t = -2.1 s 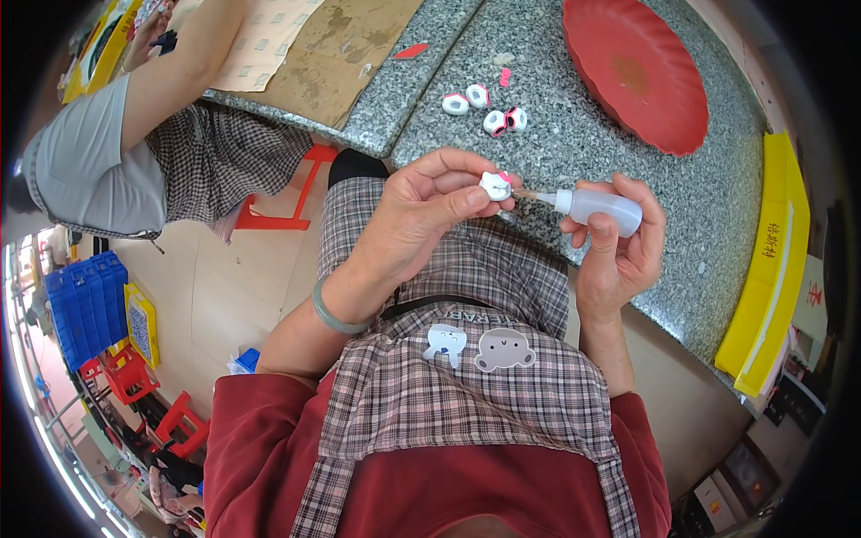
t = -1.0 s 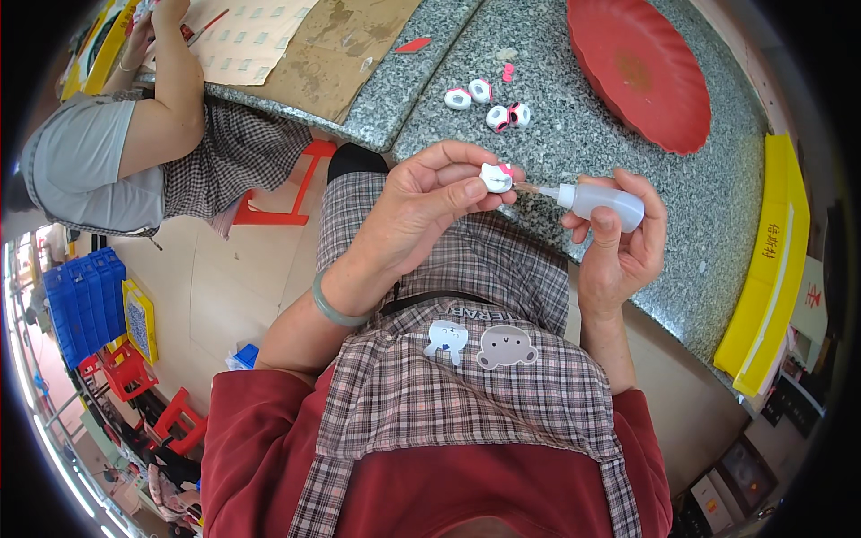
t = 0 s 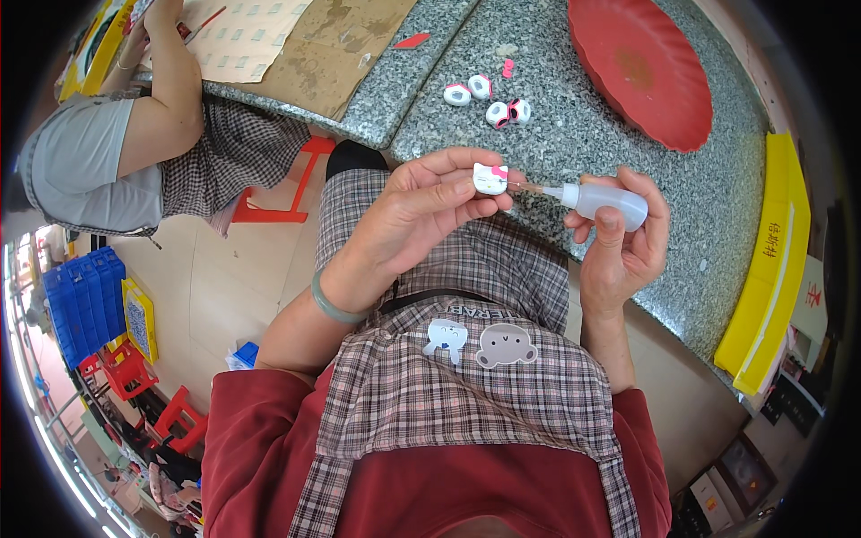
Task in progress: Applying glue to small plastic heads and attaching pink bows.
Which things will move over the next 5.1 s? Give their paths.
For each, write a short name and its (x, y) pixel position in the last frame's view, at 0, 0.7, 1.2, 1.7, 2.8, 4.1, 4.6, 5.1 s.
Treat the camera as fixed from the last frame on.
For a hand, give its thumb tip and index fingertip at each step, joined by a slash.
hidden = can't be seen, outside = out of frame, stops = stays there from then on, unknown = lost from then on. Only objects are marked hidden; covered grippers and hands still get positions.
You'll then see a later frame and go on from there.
white plastic cat head: (490, 179) (486, 176) (483, 173) (466, 171) (475, 169) (485, 187) (486, 191) (471, 179)
small translucent glue bottle: (604, 204) (596, 207) (604, 196) (571, 103) (572, 156) (543, 196) (541, 197) (529, 185)
small pink bow: (509, 69) (509, 69) (509, 69) (509, 69) (514, 165) (497, 188) (497, 189) (485, 178)
left hand: (471, 176)/(498, 154) (467, 173)/(494, 152) (464, 170)/(490, 150) (447, 168)/(473, 150) (457, 171)/(478, 149) (488, 198)/(494, 173) (483, 202)/(493, 177) (469, 189)/(484, 166)
right hand: (610, 206)/(625, 167) (597, 207)/(615, 170) (600, 190)/(615, 158) (546, 105)/(555, 84) (530, 164)/(528, 154) (502, 197)/(514, 186) (496, 199)/(506, 189) (486, 182)/(492, 171)

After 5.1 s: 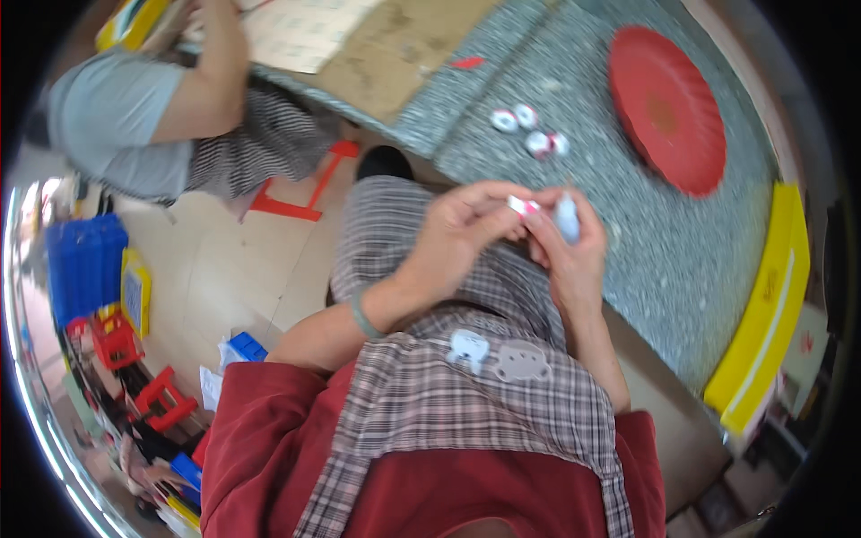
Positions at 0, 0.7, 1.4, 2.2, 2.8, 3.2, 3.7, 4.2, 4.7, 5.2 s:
white plastic cat head: (519, 206) (516, 208) (502, 216) (495, 239) (493, 203) (491, 178) (487, 147) (449, 236) (391, 158) outside
small translucent glue bottle: (568, 219) (560, 229) (547, 224) (554, 242) (617, 254) (608, 254) (640, 243) (686, 193) (633, 204) (604, 157)
bunch of white and pink plastic heads: (531, 130) (531, 130) (531, 130) (531, 130) (531, 130) (521, 124) (508, 114) (462, 200) (397, 115) outside
empty red scalloped bowl: (666, 110) (666, 110) (666, 110) (666, 110) (666, 110) (666, 110) (666, 110) (685, 118) (618, 95) (542, 37)
left hand: (518, 214)/(533, 196) (512, 219)/(522, 206) (498, 223)/(511, 208) (485, 243)/(502, 227) (570, 127)/(563, 93) (567, 151)/(568, 140) (509, 90)/(525, 94) (460, 174)/(482, 183) (379, 83)/(406, 80) outside
right hand: (532, 211)/(538, 201) (536, 210)/(541, 213) (521, 207)/(526, 212) (513, 231)/(523, 237) (590, 235)/(593, 240) (581, 233)/(583, 238) (617, 222)/(622, 217) (679, 186)/(686, 174) (619, 187)/(623, 180) (585, 124)/(587, 111)

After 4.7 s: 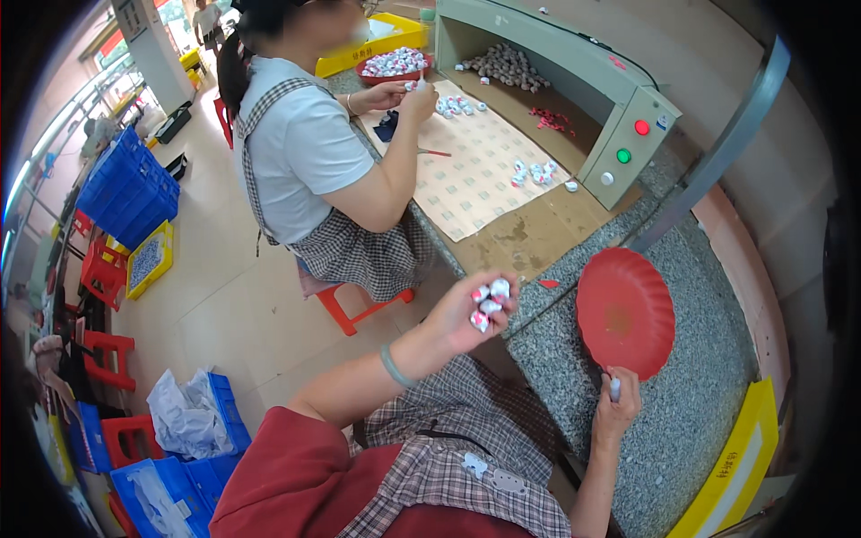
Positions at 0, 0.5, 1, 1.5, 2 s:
white plastic cat head: (479, 321) (489, 130) hidden hidden hidden
small translucent glue bottle: (615, 389) (603, 356) (644, 356) (665, 330) (641, 320)
bunch of white and pink plastic heads: (492, 296) (488, 110) hidden hidden hidden
empty red scalloped bowl: (624, 315) (590, 268) (592, 257) stops
left hand: (493, 271)/(508, 277) (489, 91)/(494, 96) (410, 35)/(415, 36) (362, 65)/(367, 67) (360, 58)/(362, 57)
right hand: (608, 377)/(612, 372) (597, 333)/(601, 325) (632, 344)/(642, 337) (650, 320)/(656, 318) (624, 310)/(628, 311)

